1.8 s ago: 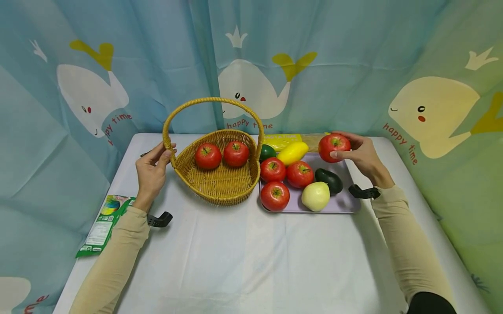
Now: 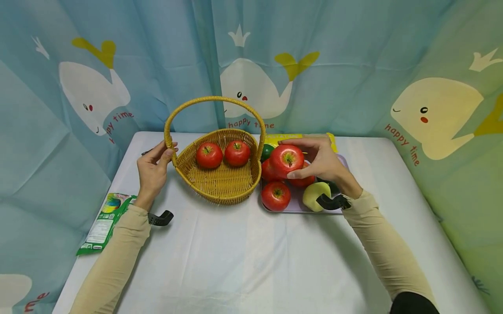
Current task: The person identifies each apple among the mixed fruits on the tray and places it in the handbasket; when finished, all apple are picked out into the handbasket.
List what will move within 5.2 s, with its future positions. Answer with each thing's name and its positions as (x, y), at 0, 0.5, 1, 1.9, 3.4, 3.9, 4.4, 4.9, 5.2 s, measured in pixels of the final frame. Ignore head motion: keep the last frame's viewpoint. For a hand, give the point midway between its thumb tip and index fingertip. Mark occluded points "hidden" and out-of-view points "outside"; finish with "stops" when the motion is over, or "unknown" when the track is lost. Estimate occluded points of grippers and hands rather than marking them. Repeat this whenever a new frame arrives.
red apple: (287, 161) (268, 165) (249, 166) (225, 162) (211, 174) (210, 177) (210, 179) stops
right hand: (295, 159) (276, 164) (256, 163) (232, 159) (218, 171) (216, 173) (217, 176) (218, 177) (223, 178)

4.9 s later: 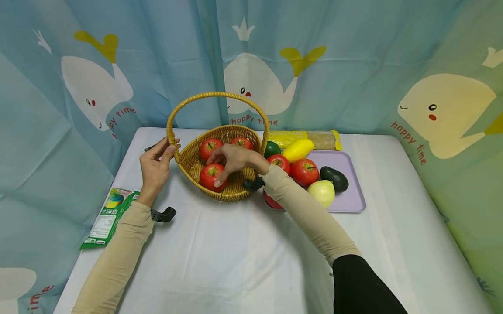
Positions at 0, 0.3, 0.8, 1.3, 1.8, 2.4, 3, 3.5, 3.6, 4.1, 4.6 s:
right hand: (221, 175) (226, 176) (226, 174) (246, 170) (290, 165) (310, 165) (311, 169) (310, 172) (310, 172) (311, 169) (310, 164)

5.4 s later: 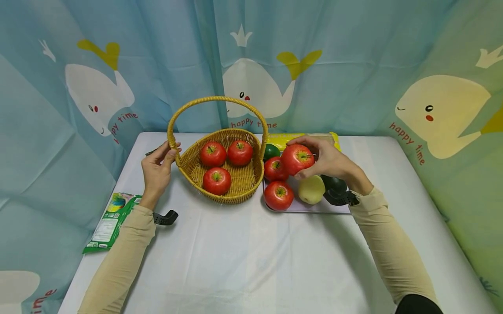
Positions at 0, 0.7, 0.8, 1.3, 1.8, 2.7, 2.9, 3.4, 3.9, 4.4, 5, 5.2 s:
red apple: (297, 160) (287, 158) (285, 159) (279, 163) (263, 170) (243, 169) (241, 169) (241, 171) (242, 173) stops
right hand: (302, 161) (291, 156) (290, 157) (284, 162) (267, 172) (246, 170) (245, 170) (245, 171) (245, 173) stops

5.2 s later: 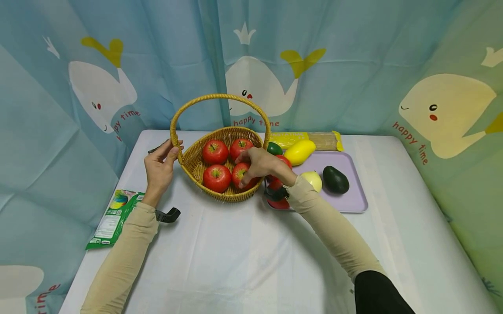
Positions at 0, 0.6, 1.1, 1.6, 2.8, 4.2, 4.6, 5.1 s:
red apple: (277, 199) (277, 199) (277, 199) (277, 199) (283, 193) (284, 184) (284, 173) (271, 169)
right hand: (247, 174) (254, 173) (272, 169) (283, 183) (288, 196) (288, 184) (286, 171) (275, 165)

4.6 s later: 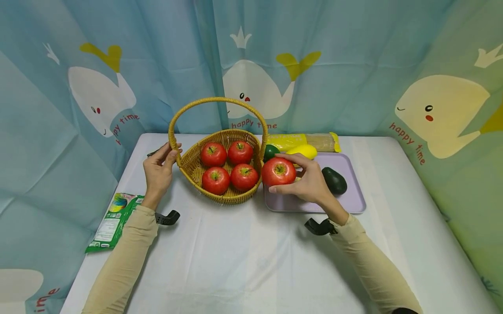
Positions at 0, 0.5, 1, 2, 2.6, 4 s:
red apple: (278, 174) (266, 170) (248, 166) (219, 156) (212, 153) (195, 160)
right hand: (284, 172) (272, 166) (251, 163) (223, 156) (215, 151) (199, 159)

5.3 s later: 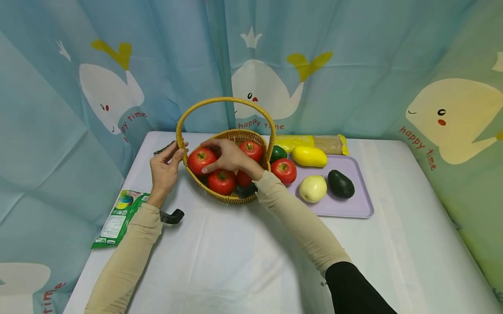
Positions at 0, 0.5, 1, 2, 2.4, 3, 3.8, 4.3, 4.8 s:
right hand: (211, 158) (234, 158) (264, 165) (295, 176) (294, 177) (292, 172) (290, 173) (290, 175) (293, 170)

